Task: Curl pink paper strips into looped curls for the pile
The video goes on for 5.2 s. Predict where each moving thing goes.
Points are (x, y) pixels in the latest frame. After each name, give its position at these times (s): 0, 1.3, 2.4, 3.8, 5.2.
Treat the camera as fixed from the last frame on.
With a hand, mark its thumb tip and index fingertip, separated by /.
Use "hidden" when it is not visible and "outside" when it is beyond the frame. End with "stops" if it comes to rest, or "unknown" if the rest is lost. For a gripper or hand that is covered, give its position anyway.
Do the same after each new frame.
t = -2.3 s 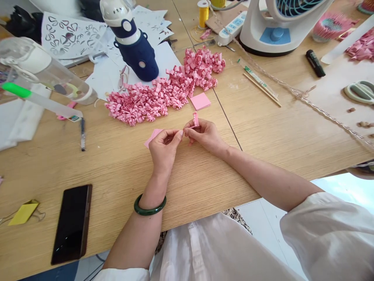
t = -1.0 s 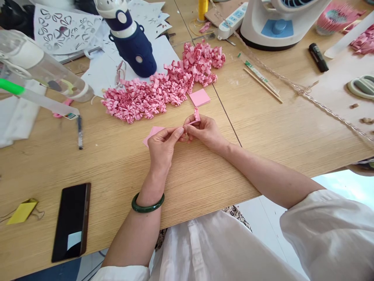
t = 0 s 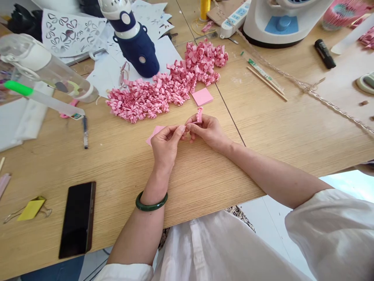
folded pink paper strip with curled fringe: (199, 119) (199, 120) (199, 120) (193, 119) (189, 123)
right hand: (182, 125)/(187, 126) (184, 128)/(187, 128) (184, 126)/(187, 128) (182, 124)/(187, 128) (181, 128)/(186, 134)

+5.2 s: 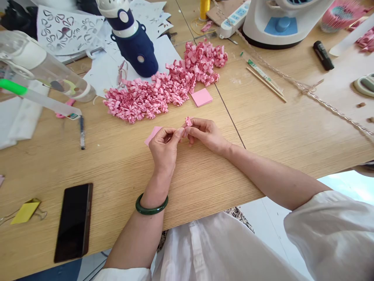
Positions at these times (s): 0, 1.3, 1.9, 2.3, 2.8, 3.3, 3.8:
left hand: (183, 129)/(181, 134) (183, 127)/(183, 131) (182, 128)/(181, 133) (184, 127)/(181, 133) (185, 128)/(179, 134) (184, 129)/(179, 135) (171, 120)/(180, 126)
right hand: (180, 129)/(185, 135) (183, 119)/(188, 129) (184, 119)/(187, 130) (183, 120)/(187, 131) (182, 122)/(186, 132) (181, 124)/(185, 132) (186, 117)/(188, 128)

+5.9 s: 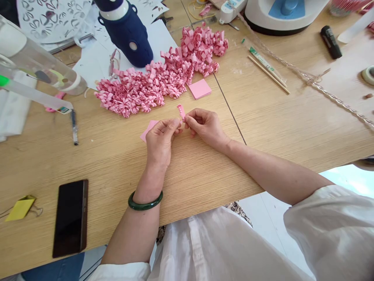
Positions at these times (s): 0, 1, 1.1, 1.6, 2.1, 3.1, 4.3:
left hand: (179, 119)/(178, 124) (181, 122)/(183, 122) (181, 122)/(182, 123) (183, 125)/(182, 126) (186, 124)/(181, 127) (191, 126)/(182, 130) (184, 123)/(186, 126)
right hand: (179, 115)/(185, 123) (181, 116)/(186, 124) (182, 116)/(186, 124) (183, 120)/(185, 126) (185, 123)/(182, 126) (179, 122)/(183, 127) (180, 113)/(187, 123)

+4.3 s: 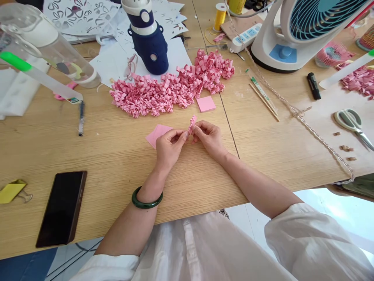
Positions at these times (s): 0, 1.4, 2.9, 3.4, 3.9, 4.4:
folded pink paper strip with curled fringe: (192, 126) (199, 135) (199, 135) (198, 135) (195, 139) (195, 141)
left hand: (189, 133)/(190, 135) (203, 140)/(198, 128) (201, 140)/(200, 131) (198, 134)/(196, 129) (196, 133)/(194, 136) (195, 135)/(196, 137)
right hand: (189, 124)/(192, 132) (197, 129)/(200, 135) (196, 132)/(201, 139) (194, 134)/(200, 140) (192, 139)/(196, 144) (194, 136)/(199, 140)

